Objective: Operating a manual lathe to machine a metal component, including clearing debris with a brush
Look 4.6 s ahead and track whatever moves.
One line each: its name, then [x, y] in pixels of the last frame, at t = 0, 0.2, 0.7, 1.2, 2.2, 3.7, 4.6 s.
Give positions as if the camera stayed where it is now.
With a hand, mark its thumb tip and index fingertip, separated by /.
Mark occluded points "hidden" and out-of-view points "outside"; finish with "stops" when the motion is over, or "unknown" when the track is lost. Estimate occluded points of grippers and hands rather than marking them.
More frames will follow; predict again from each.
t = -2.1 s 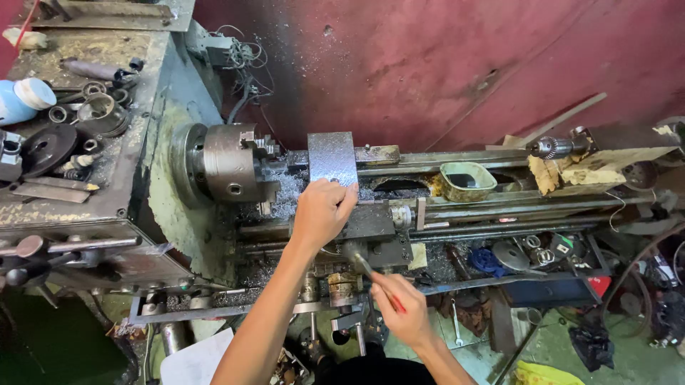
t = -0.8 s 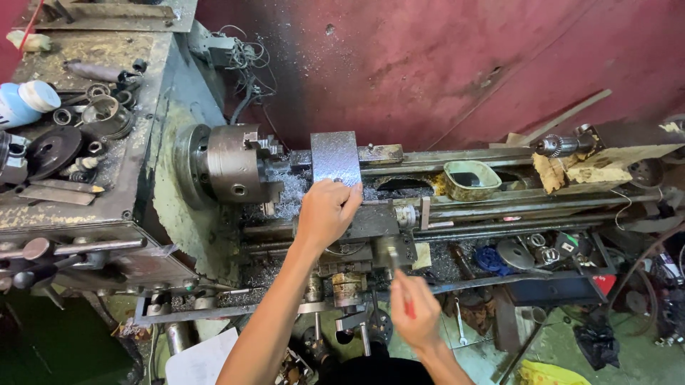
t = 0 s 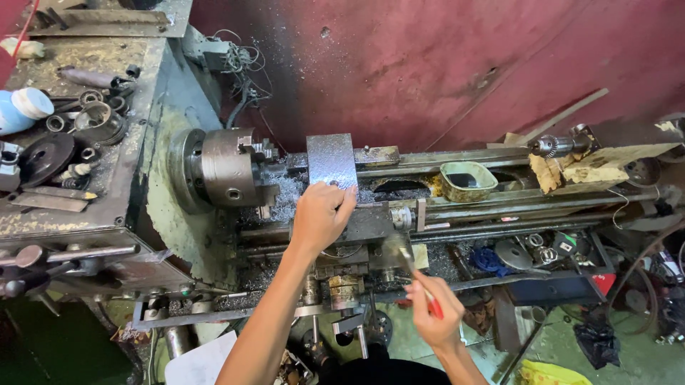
red-handled brush: [414, 274] [381, 271] [376, 272] [404, 265] [418, 265] [399, 214] [389, 216]
right hand: [416, 287]/[415, 275] [386, 285]/[383, 270] [379, 284]/[375, 271] [405, 272]/[402, 260] [422, 275]/[419, 265] [396, 219]/[390, 215] [379, 218]/[373, 218]

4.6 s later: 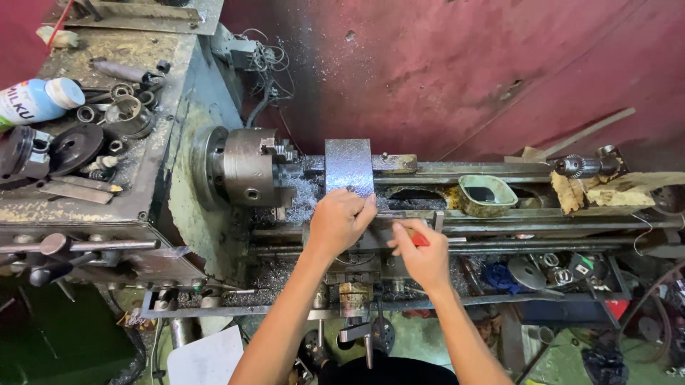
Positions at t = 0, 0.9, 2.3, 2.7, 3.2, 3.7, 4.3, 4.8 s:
red-handled brush: [408, 229] [405, 225] [392, 274] [389, 283] [414, 282] [394, 291] [416, 299] [407, 297]
right hand: [397, 230]/[391, 230] [400, 227]/[396, 223] [396, 283]/[391, 275] [393, 291]/[389, 280] [420, 294]/[417, 283] [399, 297]/[391, 291] [418, 301]/[412, 299] [412, 302]/[407, 297]

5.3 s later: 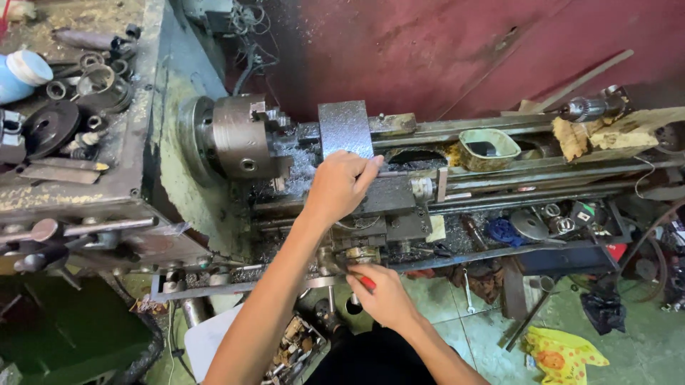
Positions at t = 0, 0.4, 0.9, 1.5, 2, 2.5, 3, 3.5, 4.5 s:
red-handled brush: [351, 273] [347, 277] [340, 273] [335, 275] [316, 283] [328, 275] [317, 269] [319, 271] [312, 266]
left hand: [380, 161]/[352, 188] [331, 214]/[330, 178] [318, 295]/[307, 272] [328, 291]/[322, 284] [343, 299]/[327, 285] [337, 300]/[316, 286] [343, 300]/[329, 291] [341, 296]/[327, 284] [333, 294]/[324, 288]
right hand: [351, 279]/[346, 270] [345, 282]/[345, 274] [340, 278]/[342, 271] [325, 278]/[328, 279] [315, 293]/[317, 292] [323, 280]/[327, 282] [313, 274]/[321, 278] [314, 278]/[323, 282] [305, 273]/[314, 278]

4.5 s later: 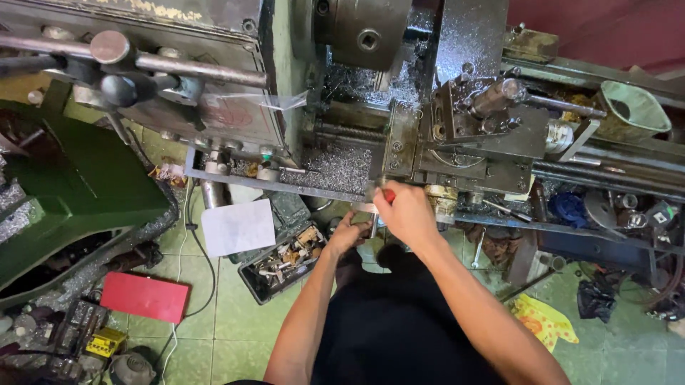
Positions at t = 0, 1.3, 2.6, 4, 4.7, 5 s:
red-handled brush: [382, 191] [364, 198] [364, 198] [380, 185] [382, 184] [391, 185]
steel handwheel with crank handle: [367, 207] [359, 213] [356, 216] [365, 210] [370, 210] [374, 211]
left hand: [374, 223]/[362, 213] [376, 221]/[365, 208] [373, 224]/[362, 214] [362, 214]/[357, 220] stops
right hand: [374, 198]/[379, 205] [356, 202]/[364, 207] [357, 204]/[365, 210] [374, 184]/[376, 192] [378, 189]/[377, 197] [385, 188]/[386, 193]

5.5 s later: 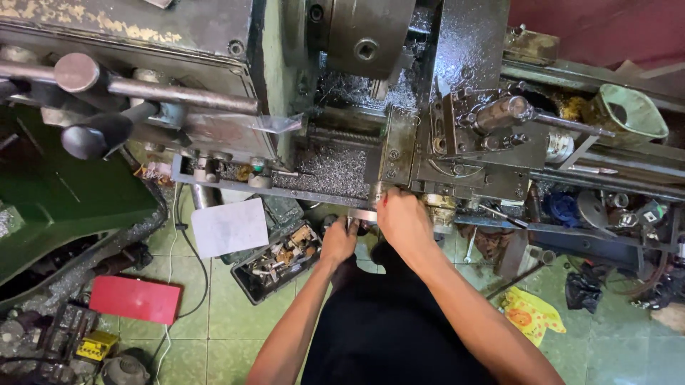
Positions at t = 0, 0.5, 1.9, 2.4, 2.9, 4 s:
left hand: [356, 221]/[351, 226] [356, 199]/[360, 221] [385, 226]/[373, 229] [396, 230]/[376, 228] [392, 248]/[368, 233] [359, 234]/[349, 217]
right hand: [382, 204]/[388, 207] [374, 201]/[379, 206] [370, 209]/[376, 216] [382, 204]/[391, 209] [370, 199]/[377, 206] [384, 211]/[390, 212]

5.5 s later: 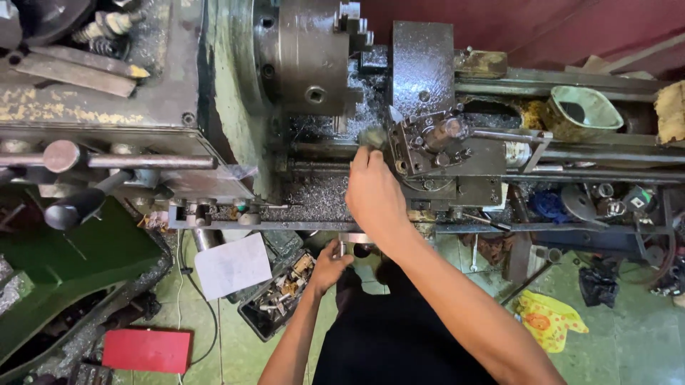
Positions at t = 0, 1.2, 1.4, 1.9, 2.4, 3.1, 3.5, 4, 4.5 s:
red-handled brush: [371, 153] [369, 162] [363, 170] [378, 170] [384, 204] [368, 200] [367, 200] [381, 202] [392, 203]
steel handwheel with crank handle: [358, 238] [351, 236] [344, 236] [349, 236] [344, 237] [334, 237] [333, 237] [351, 236] [361, 237]
right hand: [354, 167]/[366, 150] [353, 187]/[364, 170] [348, 195]/[355, 174] [379, 207]/[372, 176] [380, 236]/[376, 209] [359, 224]/[359, 220] [377, 238]/[361, 204] [379, 230]/[375, 206] [396, 233]/[388, 210]

